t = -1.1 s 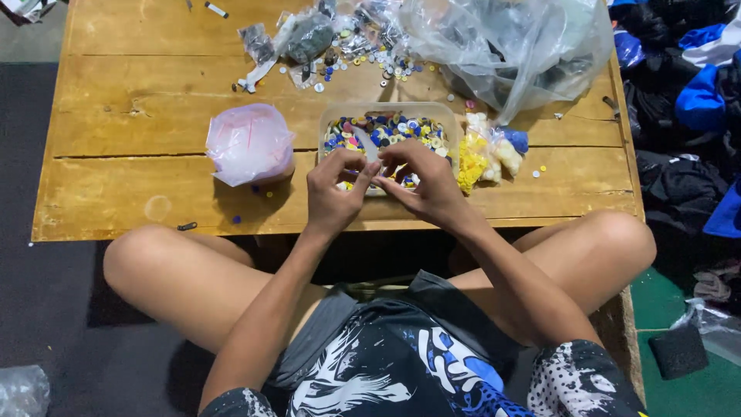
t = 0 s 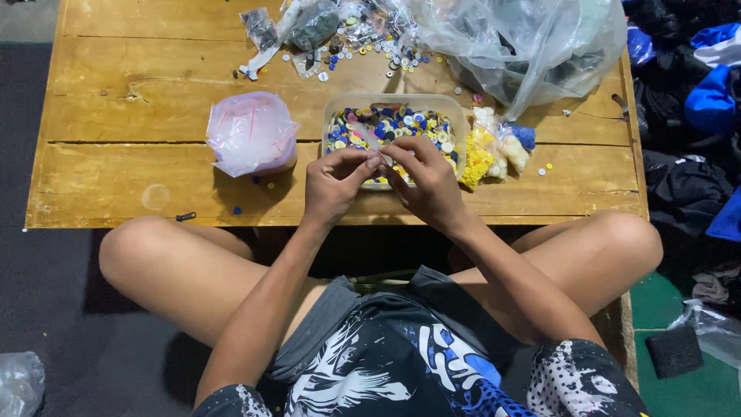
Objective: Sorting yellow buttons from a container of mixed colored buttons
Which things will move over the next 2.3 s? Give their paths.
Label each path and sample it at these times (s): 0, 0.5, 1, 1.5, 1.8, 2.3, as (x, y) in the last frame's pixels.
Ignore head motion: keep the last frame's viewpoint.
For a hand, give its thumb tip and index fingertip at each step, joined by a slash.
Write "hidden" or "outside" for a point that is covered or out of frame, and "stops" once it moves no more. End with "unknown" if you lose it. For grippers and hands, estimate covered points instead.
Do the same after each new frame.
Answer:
small clear zip bag: (369, 144) (383, 165) (373, 157) (379, 154) (377, 151) (386, 163)
left hand: (377, 159)/(374, 154) (385, 171)/(385, 167) (384, 176)/(375, 183) (345, 134)/(347, 135) (349, 136)/(341, 134) (386, 181)/(395, 138)
right hand: (386, 162)/(380, 149) (391, 170)/(384, 164) (396, 168)/(391, 163) (400, 155)/(396, 154) (402, 153)/(401, 151) (396, 162)/(402, 161)

